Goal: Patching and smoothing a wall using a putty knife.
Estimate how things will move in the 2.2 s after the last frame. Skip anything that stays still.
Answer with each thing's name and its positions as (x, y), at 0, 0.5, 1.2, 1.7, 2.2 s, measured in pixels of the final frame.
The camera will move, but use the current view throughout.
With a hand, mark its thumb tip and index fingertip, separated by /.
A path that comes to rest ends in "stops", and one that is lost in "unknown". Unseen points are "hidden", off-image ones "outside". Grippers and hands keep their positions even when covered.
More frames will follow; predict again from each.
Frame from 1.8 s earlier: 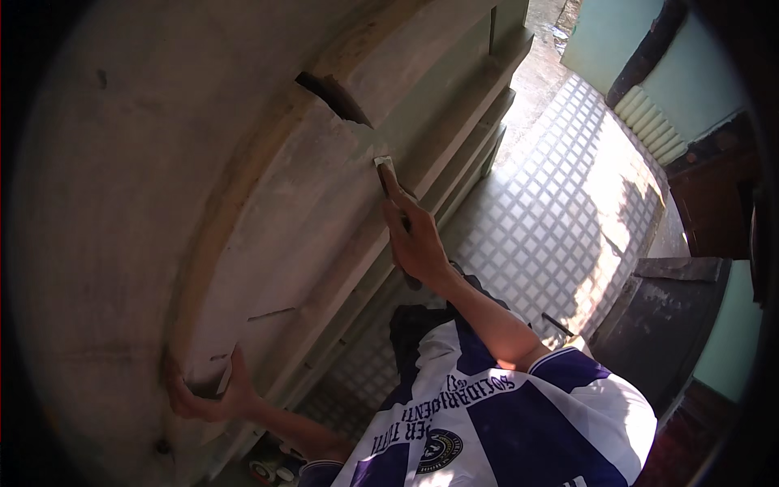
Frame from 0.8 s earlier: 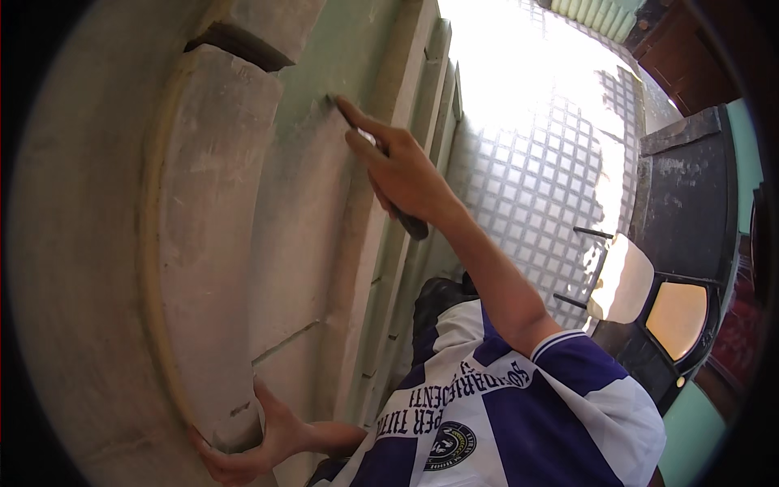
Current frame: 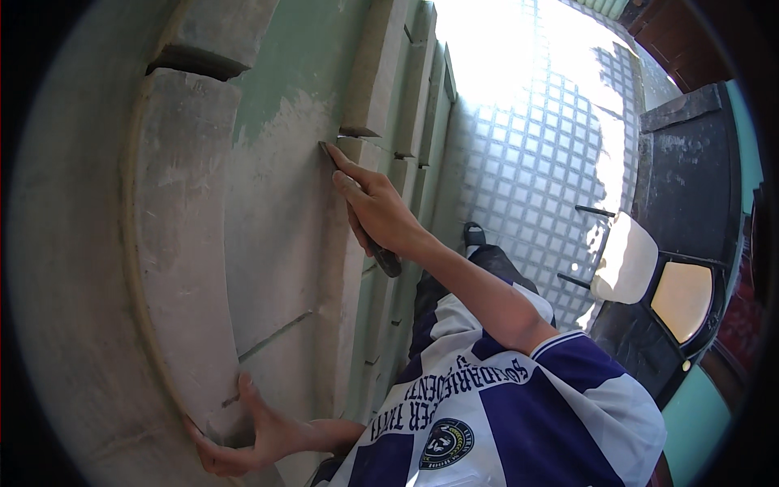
putty knife with black and yellow handle: (358, 200) (319, 206) (304, 218) (304, 180) (301, 215)
right hand: (338, 179)/(332, 152) (294, 196)/(283, 150) (278, 204)/(271, 159) (289, 172)/(285, 131) (278, 200)/(274, 154)

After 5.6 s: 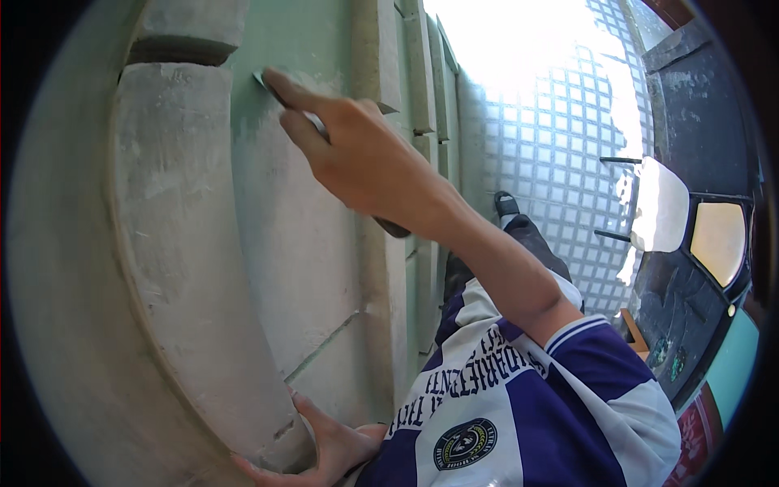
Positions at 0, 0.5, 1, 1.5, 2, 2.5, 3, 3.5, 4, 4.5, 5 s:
putty knife with black and yellow handle: (325, 136) (331, 181) (332, 212) (322, 159) (305, 148) (319, 204) (334, 210) (327, 133) (442, 143) (340, 216) (341, 213)
right hand: (302, 130)/(289, 94) (300, 158)/(285, 115) (307, 197)/(287, 155) (302, 141)/(292, 104) (282, 128)/(276, 88) (292, 170)/(284, 133) (300, 193)/(286, 154) (288, 114)/(304, 81) (430, 112)/(437, 88) (329, 222)/(297, 150) (308, 201)/(292, 148)

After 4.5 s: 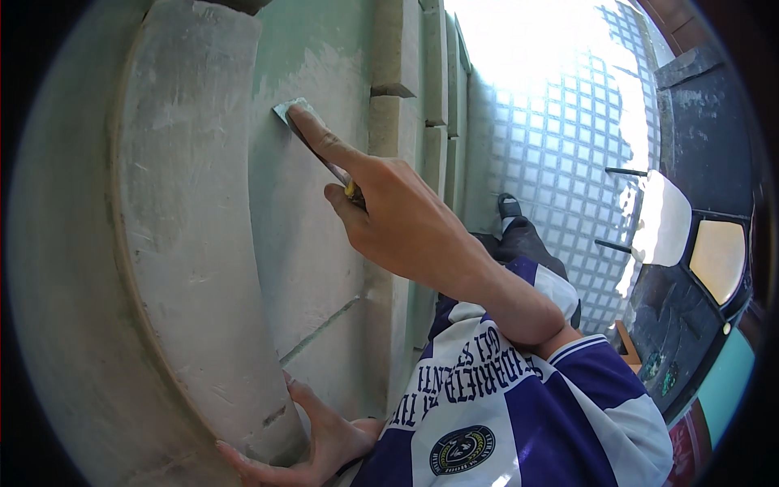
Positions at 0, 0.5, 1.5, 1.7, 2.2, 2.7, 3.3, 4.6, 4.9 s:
putty knife with black and yellow handle: (352, 190) (354, 185) (353, 171) (341, 169) (344, 170) (343, 137) (348, 169) (339, 128) (351, 168)
left hand: (296, 372)/(211, 442) (297, 368)/(210, 443) (283, 372)/(208, 442) (278, 370)/(212, 436) (281, 374)/(216, 432) (283, 376)/(219, 434) (277, 370)/(222, 438) (281, 373)/(220, 435) (298, 377)/(214, 446)
right hand: (340, 196)/(313, 120) (322, 169)/(309, 116) (332, 162)/(318, 119) (323, 159)/(308, 112) (324, 155)/(308, 112) (323, 128)/(308, 87) (321, 151)/(306, 97) (324, 113)/(309, 79) (331, 149)/(313, 109)

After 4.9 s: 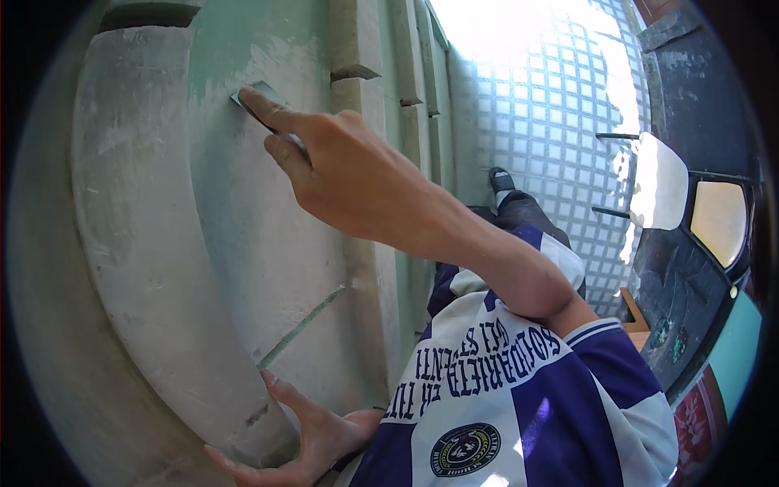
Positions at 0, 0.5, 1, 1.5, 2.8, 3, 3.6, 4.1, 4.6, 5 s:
putty knife with black and yellow handle: (306, 156) (298, 142) (300, 149) (288, 129) (281, 150) (278, 148) (283, 178) (286, 123) (289, 172) (292, 168)
right hand: (280, 140)/(262, 102) (279, 132)/(260, 97) (278, 135)/(261, 101) (265, 120)/(252, 80) (255, 138)/(243, 99) (252, 134)/(244, 94) (254, 163)/(247, 117) (253, 120)/(248, 79) (254, 146)/(244, 102) (253, 140)/(246, 96)

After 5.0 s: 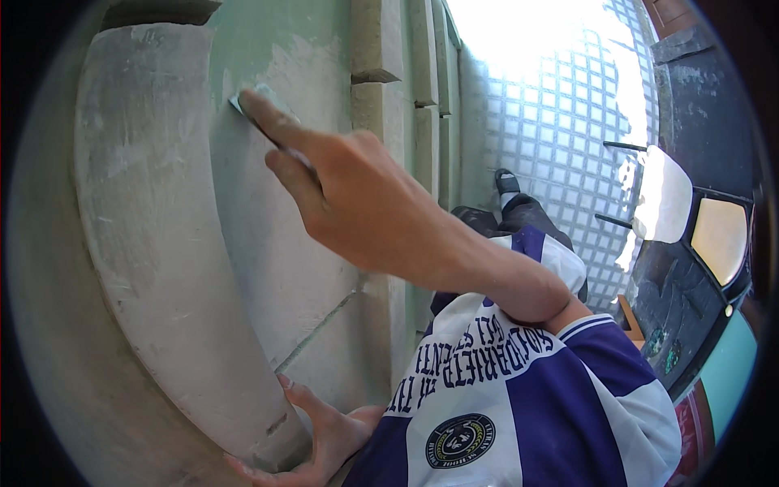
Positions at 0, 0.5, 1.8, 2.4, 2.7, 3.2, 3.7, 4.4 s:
putty knife with black and yellow handle: (313, 177) (290, 174) (297, 185) (276, 155) (280, 110) (292, 163) (312, 142) (467, 162)
left hand: (287, 382)/(221, 460) (285, 385)/(214, 456) (285, 378)/(214, 454) (281, 377)/(215, 454) (277, 381)/(217, 453) (275, 374)/(223, 448) (270, 376)/(220, 443) (274, 367)/(219, 420)
right hand: (273, 147)/(264, 97) (265, 169)/(250, 108) (269, 165)/(254, 107) (258, 142)/(248, 91) (257, 109)/(256, 53) (263, 149)/(256, 97) (286, 114)/(275, 65) (444, 125)/(439, 93)

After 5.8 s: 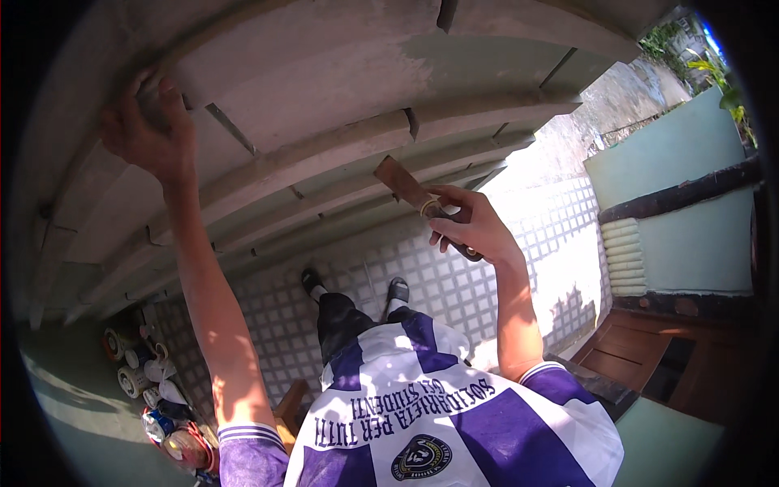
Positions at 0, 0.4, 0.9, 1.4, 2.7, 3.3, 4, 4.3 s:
putty knife with black and yellow handle: (428, 207) (451, 171) (487, 108) (475, 57) (463, 121) (358, 159) (343, 191) (343, 185)
left hand: (170, 77)/(150, 72) (181, 75)/(161, 68) (187, 79)/(166, 65) (183, 83)/(162, 67) (177, 89)/(156, 71) (179, 124)/(160, 79) (187, 114)/(164, 67) (181, 118)/(153, 71)
right hand: (434, 230)/(427, 200) (461, 185)/(471, 159) (497, 89)/(517, 71) (497, 23)/(500, 63) (456, 114)/(452, 119) (340, 154)/(359, 140) (328, 214)/(365, 195) (317, 205)/(369, 178)

